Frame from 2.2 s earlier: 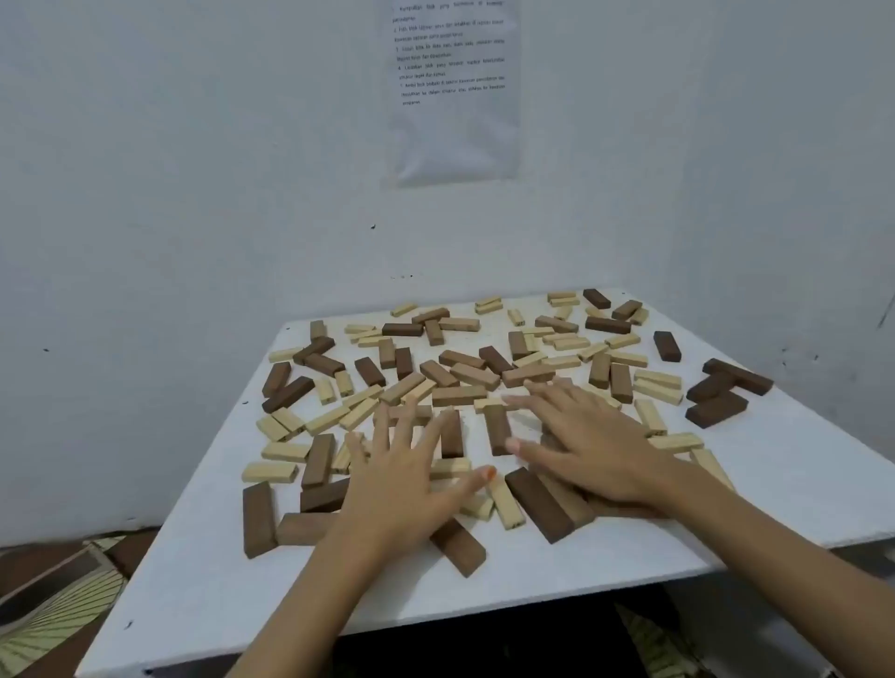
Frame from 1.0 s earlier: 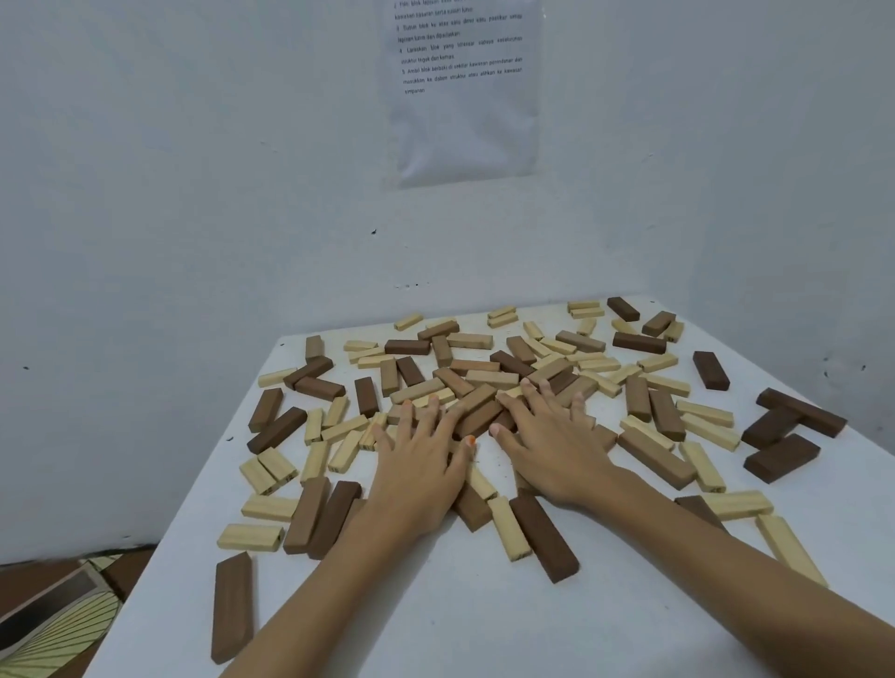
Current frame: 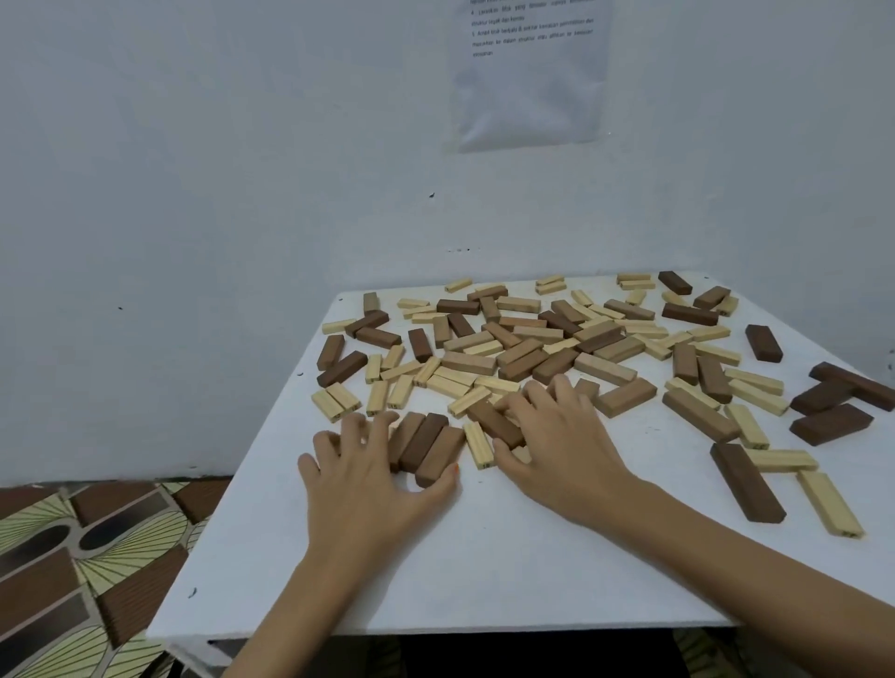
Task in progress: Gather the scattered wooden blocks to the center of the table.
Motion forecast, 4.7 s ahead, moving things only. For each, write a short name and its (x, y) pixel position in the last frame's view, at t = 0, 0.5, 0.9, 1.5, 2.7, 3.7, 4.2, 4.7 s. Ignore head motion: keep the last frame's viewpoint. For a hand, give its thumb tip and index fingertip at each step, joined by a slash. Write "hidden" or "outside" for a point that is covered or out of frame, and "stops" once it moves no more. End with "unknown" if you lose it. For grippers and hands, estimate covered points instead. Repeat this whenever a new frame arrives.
bunch of brown wooden blocks: (424, 446) (431, 437) (448, 438) (440, 408) (519, 315) (524, 318) (524, 318) hidden
brown wooden block: (496, 424) (489, 424) (502, 416) (516, 405) (554, 302) (558, 307) (558, 307) hidden
dark brown wooden block: (585, 491) (585, 491) (585, 491) (585, 491) (585, 491) (545, 473) (513, 424) (478, 345)
pale wooden block: (555, 481) (555, 481) (555, 481) (555, 481) (555, 481) (539, 500) hidden hidden
bunch of tan and brown blocks: hidden hidden hidden hidden (559, 402) (552, 404) (545, 400) (557, 329)
left hand: (453, 466)/(405, 414) (455, 470)/(418, 418) (471, 457)/(466, 410) (461, 428)/(457, 397) (508, 344)/(511, 320) (594, 485)/(531, 474) (551, 422)/(498, 425) (509, 330)/(468, 356)
right hand: (493, 430)/(501, 415) (490, 439)/(487, 411) (495, 430)/(495, 405) (512, 411)/(504, 394) (543, 346)/(534, 334) (547, 413)/(562, 392) (543, 407)/(544, 380) (556, 331)/(561, 318)

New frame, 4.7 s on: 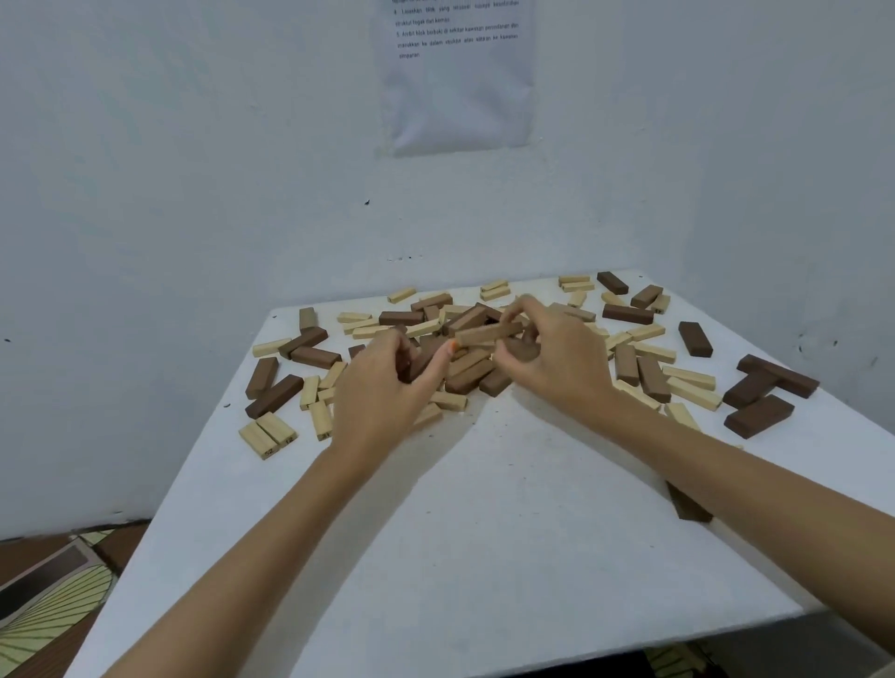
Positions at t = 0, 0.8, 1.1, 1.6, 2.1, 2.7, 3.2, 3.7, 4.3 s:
dark brown wooden block: (425, 356) (418, 339) hidden hidden hidden hidden hidden hidden hidden
bunch of tan and brown blocks: (501, 338) (484, 301) hidden hidden hidden hidden hidden hidden hidden
bunch of pale and dark blocks: (270, 422) (270, 422) (291, 421) (326, 418) (338, 427) (342, 433) (361, 358) (449, 307) hidden
bunch of pale wooden blocks: hidden (412, 408) (412, 408) (394, 406) (407, 412) (414, 418) (443, 358) (507, 316) hidden
left hand: (450, 345)/(408, 375) (394, 301)/(388, 306) (349, 384)/(326, 351) (340, 432)/(326, 398) (363, 437)/(340, 390) (375, 455)/(354, 402) (394, 362)/(366, 334) (479, 308)/(460, 279) (377, 281)/(368, 266)
right hand: (499, 341)/(504, 328) (475, 294)/(477, 287) (383, 357)/(390, 341) (373, 409)/(393, 386) (388, 412)/(398, 379) (393, 418)/(405, 396) (424, 352)/(432, 350) (500, 279)/(505, 291) (427, 261)/(430, 256)

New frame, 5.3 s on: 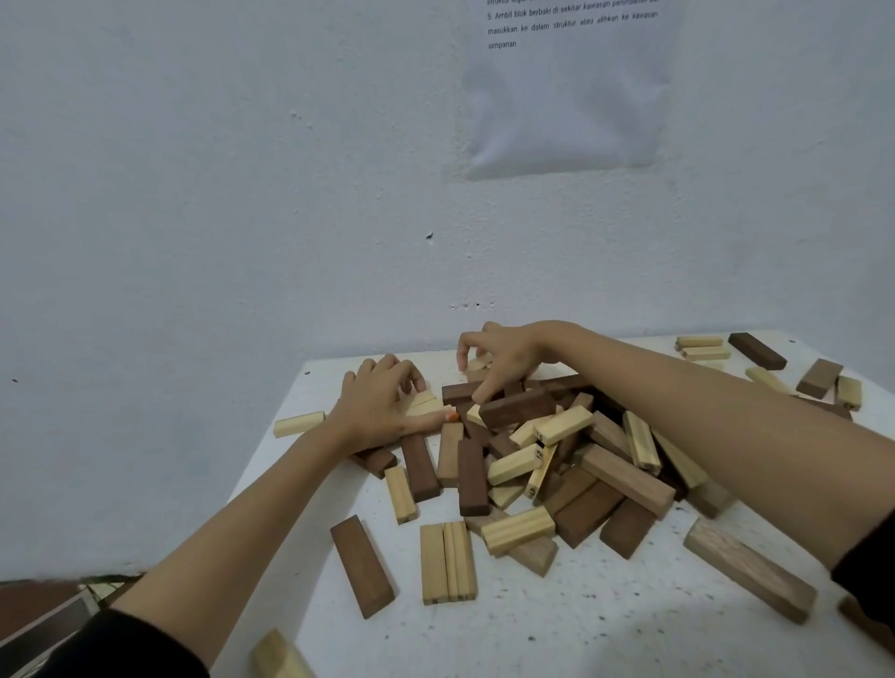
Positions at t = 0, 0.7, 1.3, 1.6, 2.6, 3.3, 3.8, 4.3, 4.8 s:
pair of pale wooden blocks: (422, 404) (421, 413) (420, 403) (461, 366) hidden hidden hidden hidden hidden
bunch of dark and pale blocks: (471, 387) (473, 374) (497, 337) (586, 327) hidden hidden hidden hidden hidden
brown wooden block: (362, 566) (362, 566) (362, 566) (362, 566) (362, 566) (316, 641) (282, 637) (480, 431) hidden
pair of pale wooden blocks: (447, 562) (447, 562) (447, 562) (447, 562) (447, 562) (446, 579) (444, 592) (598, 402) (598, 435)
left hand: (451, 416)/(420, 396) (450, 422)/(423, 414) (446, 402)/(425, 405) (467, 321)/(453, 329) (523, 377)/(540, 377) outside/(379, 589) (342, 651)/(286, 652) (533, 410)/(483, 460) (553, 361)/(559, 359)
right hand: (472, 402)/(460, 370) (487, 379)/(468, 372) (505, 362)/(484, 346) (583, 363)/(562, 338) (619, 388)/(603, 358) (398, 594)/(403, 548) (422, 627)/(400, 549) (576, 403)/(587, 377) (608, 394)/(595, 370)

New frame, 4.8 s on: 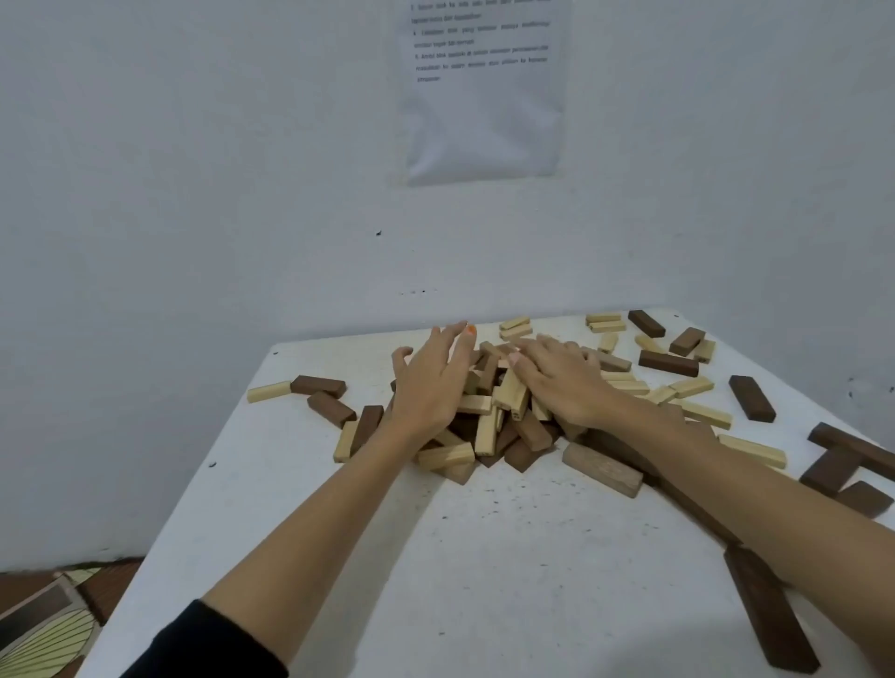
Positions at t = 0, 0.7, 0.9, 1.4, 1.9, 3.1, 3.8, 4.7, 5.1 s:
bunch of brown and pale blocks: (317, 390) (318, 391) (315, 396) (312, 412) (341, 354) (496, 380) stops
bunch of dark and pale blocks: (359, 433) (357, 438) (359, 438) (360, 413) (469, 335) hidden hidden hidden hidden
bunch of dark brown blocks: (847, 470) (847, 470) (847, 470) (847, 470) (847, 470) (847, 470) (872, 509) (838, 506) (835, 503)
left hand: (465, 326)/(475, 327) (331, 406)/(321, 375) (327, 411)/(317, 386) (335, 420)/(303, 412) (363, 352)/(341, 368) (646, 438)/(621, 387) outside/(807, 559) (831, 595)/(794, 581) (844, 612)/(847, 569)
right hand: (512, 352)/(509, 338) (337, 453)/(325, 421) (337, 457)/(326, 430) (344, 433)/(330, 403) (447, 349)/(446, 327) (661, 364)/(630, 364) (811, 503)/(795, 470) (787, 500)/(832, 490) (786, 498)/(837, 496)

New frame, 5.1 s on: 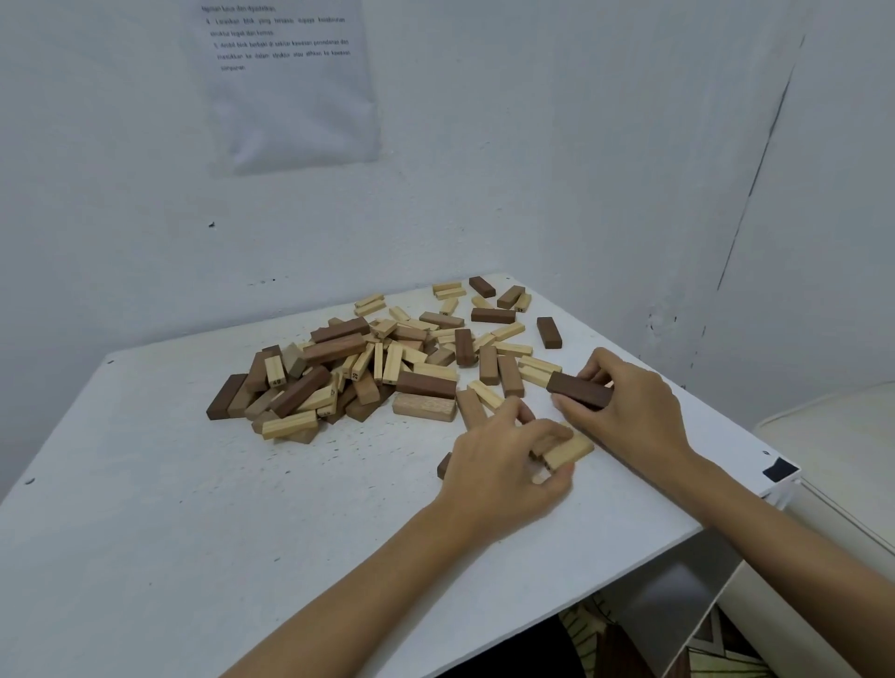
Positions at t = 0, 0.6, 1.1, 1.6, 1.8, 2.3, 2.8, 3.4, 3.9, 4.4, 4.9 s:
bunch of pale and dark blocks: (557, 453) (508, 422) (346, 304) (341, 323) (340, 322) hidden hidden hidden hidden hidden hidden
bunch of dark brown blocks: (580, 391) (568, 377) (422, 309) (419, 327) (429, 347) (466, 355) (466, 355) (466, 355) (466, 355) hidden hidden
pair of pale wooden blocks: (369, 305) (369, 305) (369, 305) (369, 305) (369, 305) (378, 303) (386, 301) (393, 303) (373, 260) (312, 319) hidden
bunch of pale and dark blocks: (447, 289) (447, 289) (447, 289) (447, 289) (447, 289) (447, 289) (445, 294) (440, 295) (416, 261) (356, 313) hidden
left hand: (574, 460)/(577, 432) (522, 429)/(530, 402) (350, 304)/(345, 292) (341, 317)/(340, 307) (344, 308)/(339, 301) (380, 274)/(363, 264) (407, 311)/(392, 302) (403, 305)/(403, 304) (383, 259)/(384, 259) (330, 310)/(331, 319) (347, 300)/(344, 278)
right hand: (553, 396)/(582, 386) (533, 379)/(566, 374) (394, 294)/(420, 297) (395, 312)/(404, 310) (402, 312)/(403, 322) (462, 268)/(477, 260) (428, 302)/(443, 286) (429, 310)/(432, 297) (402, 264)/(408, 266) (330, 317)/(354, 318) (369, 292)/(368, 302)

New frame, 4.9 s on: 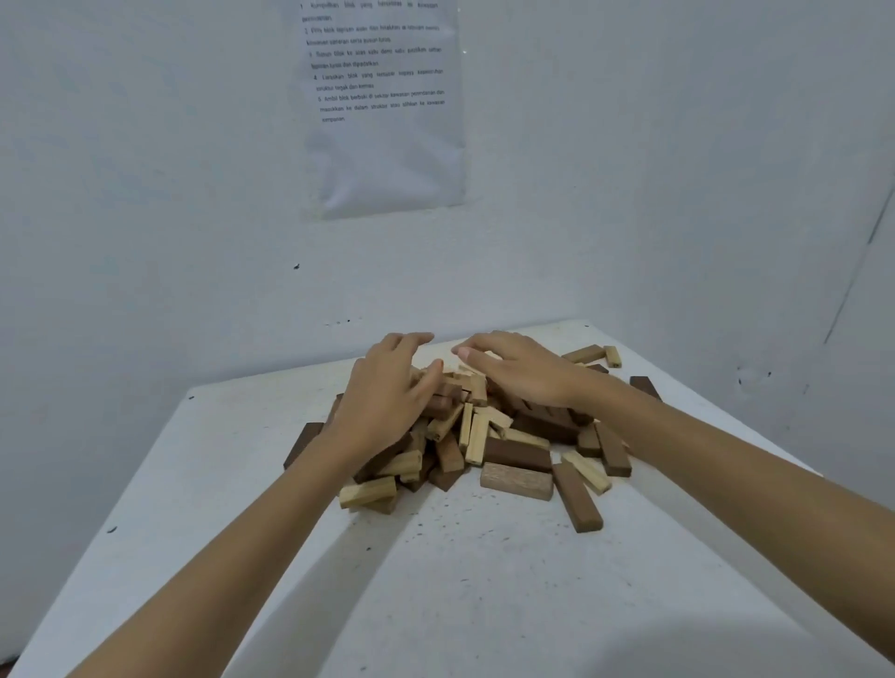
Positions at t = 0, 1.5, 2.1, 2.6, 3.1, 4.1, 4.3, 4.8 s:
bunch of tan and dark blocks: (587, 355) (636, 354) (639, 378) (631, 384) (556, 354) hidden hidden hidden
dark brown wooden block: hidden (593, 368) (609, 379) (529, 336) (467, 345) (434, 395) stops
left hand: (439, 356)/(433, 330) (597, 378)/(586, 352) (617, 388)/(615, 374) (545, 343)/(544, 327) (487, 350)/(485, 330) (401, 415)/(365, 360) (401, 408)/(368, 362) (602, 524)/(600, 464)
right hand: (461, 347)/(454, 355) (650, 367)/(649, 355) (633, 385)/(631, 375) (626, 394)/(618, 384) (543, 359)/(536, 345) (452, 388)/(451, 349) (472, 381)/(469, 345) (628, 461)/(607, 403)

